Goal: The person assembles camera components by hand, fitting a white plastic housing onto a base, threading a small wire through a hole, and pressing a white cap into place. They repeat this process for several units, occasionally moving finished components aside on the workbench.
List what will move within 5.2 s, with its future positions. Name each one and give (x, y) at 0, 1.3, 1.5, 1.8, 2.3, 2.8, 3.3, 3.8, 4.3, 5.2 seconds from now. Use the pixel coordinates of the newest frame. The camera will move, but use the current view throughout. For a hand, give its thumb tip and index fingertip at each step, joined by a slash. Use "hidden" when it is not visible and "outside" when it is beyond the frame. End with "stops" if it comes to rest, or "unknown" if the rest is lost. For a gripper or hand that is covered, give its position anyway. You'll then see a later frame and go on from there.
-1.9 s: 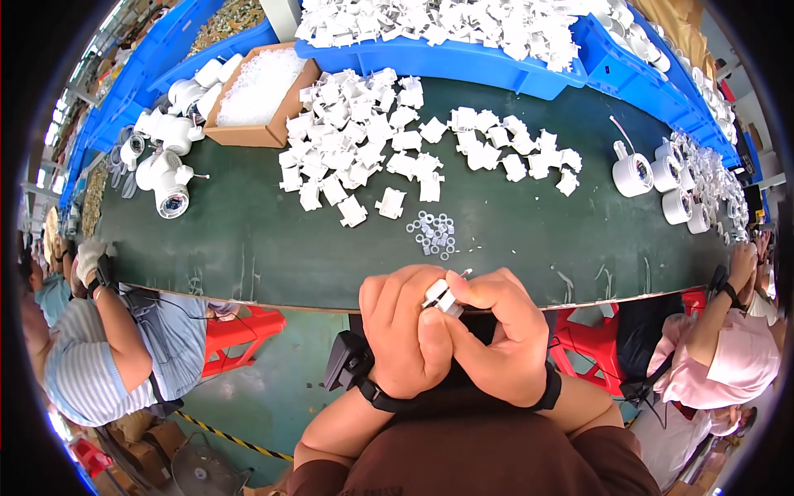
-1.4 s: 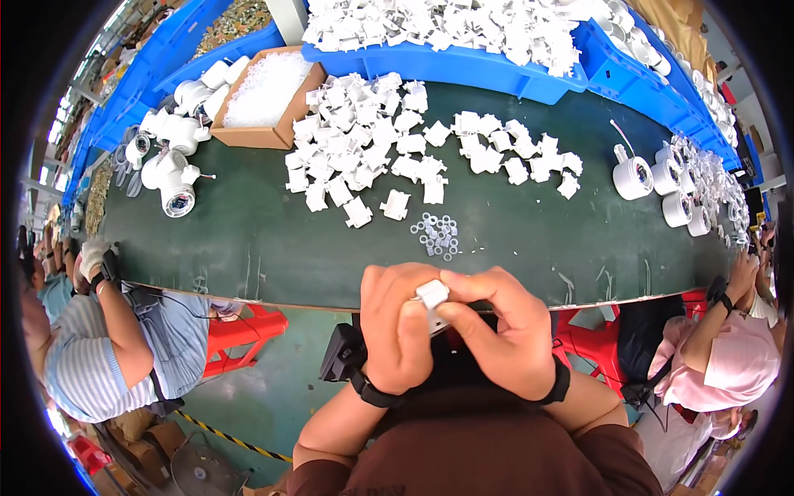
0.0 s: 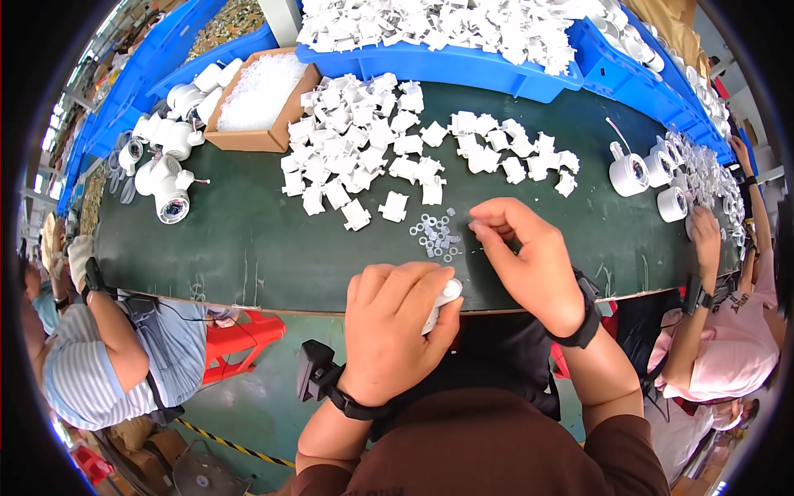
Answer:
white cylindrical camera housing: (435, 308) (435, 308) (388, 318) (177, 168) stops
white cylindrical camera housing: (628, 174) (628, 174) (628, 174) (628, 174) (628, 174) (628, 174) (588, 147) (444, 311) (434, 319) (459, 314)
white cylindrical camera housing: hidden hidden hidden hidden (642, 150) (608, 142) stops
small white plastic cap: (450, 290) (453, 291) (410, 309) hidden hidden hidden hidden hidden hidden hidden
small translucent ring: (471, 223) (455, 288) hidden hidden hidden hidden hidden hidden hidden hidden
left hand: (443, 300)/(448, 274) (442, 303)/(440, 293) (392, 315)/(391, 304) (267, 264)/(211, 231) (287, 260)/(245, 232) (289, 255)/(252, 228) (290, 273)/(257, 248) (446, 331)/(426, 280) (451, 327)/(434, 275) (457, 304)/(459, 286)
right hand: (483, 233)/(479, 222) (462, 281)/(448, 274) (469, 289)/(459, 282) (645, 157)/(663, 143) (649, 138)/(658, 137) (619, 147)/(627, 123) (580, 178)/(606, 131) (479, 352)/(465, 350) (456, 322)/(455, 310) (476, 297)/(467, 293)

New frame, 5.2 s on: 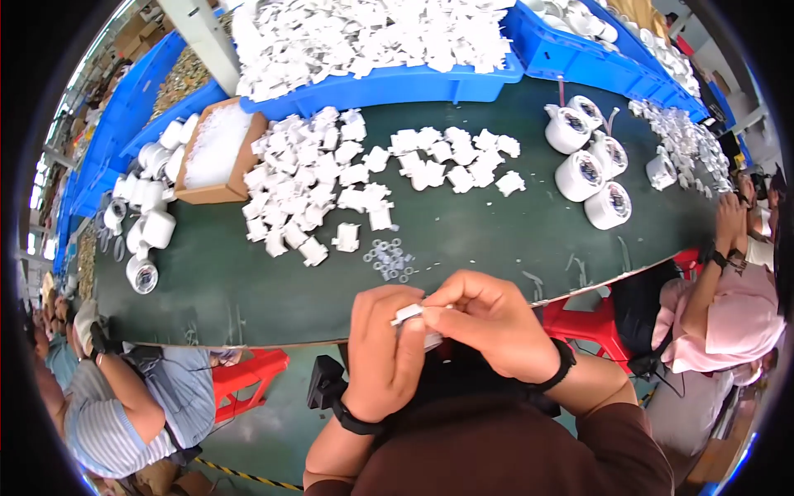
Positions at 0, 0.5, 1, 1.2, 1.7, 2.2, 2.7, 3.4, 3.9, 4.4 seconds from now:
white cylindrical camera housing: (422, 330) (410, 330) (425, 352) (422, 351) (394, 318) (402, 320) (360, 327) (370, 321) (404, 330) (403, 331)
small white plastic cap: (510, 184) (497, 182) (439, 305) (428, 309) (413, 305) (404, 308) (357, 317) (382, 300) (418, 313) (415, 317)
small translucent ring: hidden hidden hidden hidden hidden hidden hidden (407, 255) (424, 312) hidden
left hand: (418, 321)/(417, 303) (402, 313)/(405, 304) (405, 324)/(420, 327) (409, 329)/(419, 327) (396, 308)/(395, 275) (405, 324)/(400, 283) (372, 321)/(365, 300) (385, 307)/(370, 292) (420, 324)/(415, 299) (418, 321)/(414, 304)
right hand: (432, 313)/(424, 310) (520, 195)/(499, 176) (447, 316)/(430, 284) (443, 324)/(419, 291) (424, 325)/(408, 284) (409, 328)/(407, 290) (435, 295)/(421, 269) (420, 260)/(416, 252) (443, 318)/(428, 310) (428, 305)/(423, 298)

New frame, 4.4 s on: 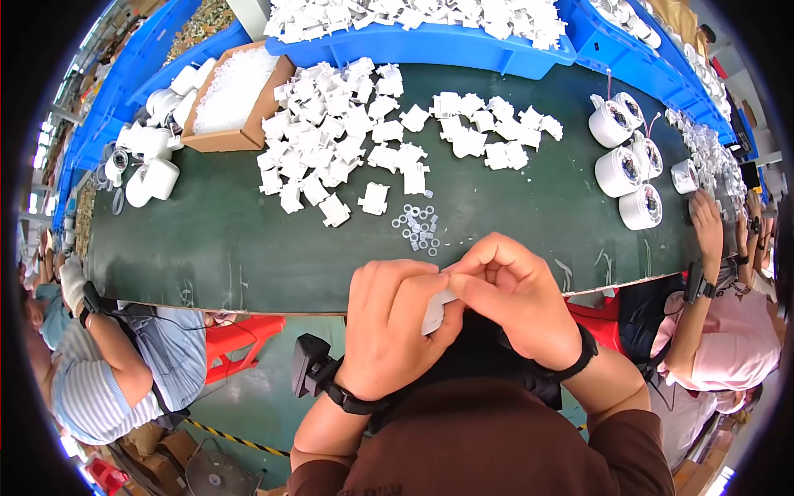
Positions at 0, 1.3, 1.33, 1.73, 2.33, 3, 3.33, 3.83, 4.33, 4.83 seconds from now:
white cylindrical camera housing: (435, 311) (165, 211) stops
white cylindrical camera housing: (618, 171) (618, 171) (618, 171) (618, 171) (618, 171) (618, 171) (601, 188) (463, 304) (443, 313) (466, 307)
left hand: (442, 299)/(444, 281) (423, 316)/(427, 284) (462, 337)/(468, 299) (534, 381)/(537, 314) (541, 373)/(538, 324) (489, 377)/(507, 334) (475, 362)/(492, 327) (474, 326)/(454, 263) (457, 318)/(437, 251) (484, 307)/(470, 243)
right hand: (459, 284)/(454, 276) (557, 211)/(531, 230) (563, 203)/(538, 222) (585, 186)/(571, 210) (503, 235)/(485, 239) (599, 204)/(617, 178) (587, 210)/(613, 168) (459, 337)/(459, 263) (514, 171)/(516, 150) (516, 164)/(518, 158)

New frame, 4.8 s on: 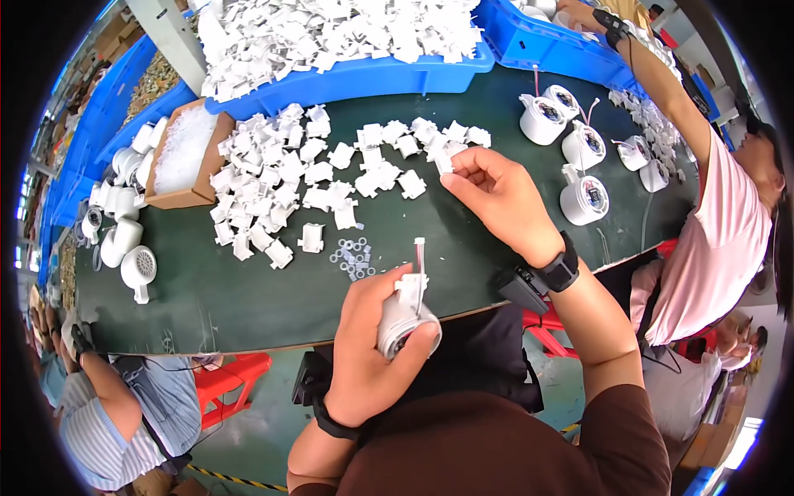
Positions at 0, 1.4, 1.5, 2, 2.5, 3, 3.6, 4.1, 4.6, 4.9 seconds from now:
white cylindrical camera housing: (407, 327) (417, 267) stops
small white plastic cap: (443, 162) (451, 151) (438, 155) (378, 180) (407, 200) (410, 207) (430, 330) (438, 327) (465, 315) (482, 286)
left hand: (427, 325)/(403, 268) (510, 349)/(502, 309) (504, 346)/(498, 313) (508, 348)/(498, 311) (527, 358)/(516, 320) (531, 365)/(525, 329) (427, 347)/(424, 316) (438, 348)/(433, 330) (453, 343)/(457, 331) (423, 305)/(398, 242)
right hand: (445, 182)/(448, 175) (439, 179)/(447, 157) (432, 178)/(443, 157) (407, 193)/(389, 178) (423, 213)/(421, 201) (420, 230)/(425, 215) (447, 348)/(438, 331) (452, 334)/(438, 323) (467, 335)/(452, 285) (478, 306)/(470, 259)

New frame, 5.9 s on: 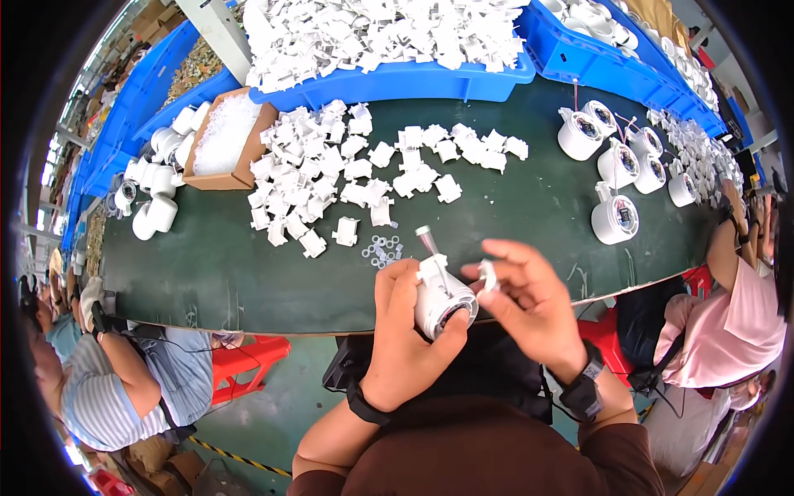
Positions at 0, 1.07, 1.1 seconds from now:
white cylindrical camera housing: (444, 306) (410, 354) (411, 354)
small white plastic cap: (488, 275) (477, 227) (477, 227)
left hand: (455, 315)/(434, 260) (418, 338)/(422, 320) (417, 337)/(422, 320)
right hand: (488, 292)/(489, 246) (440, 336)/(432, 326) (439, 336)/(432, 327)

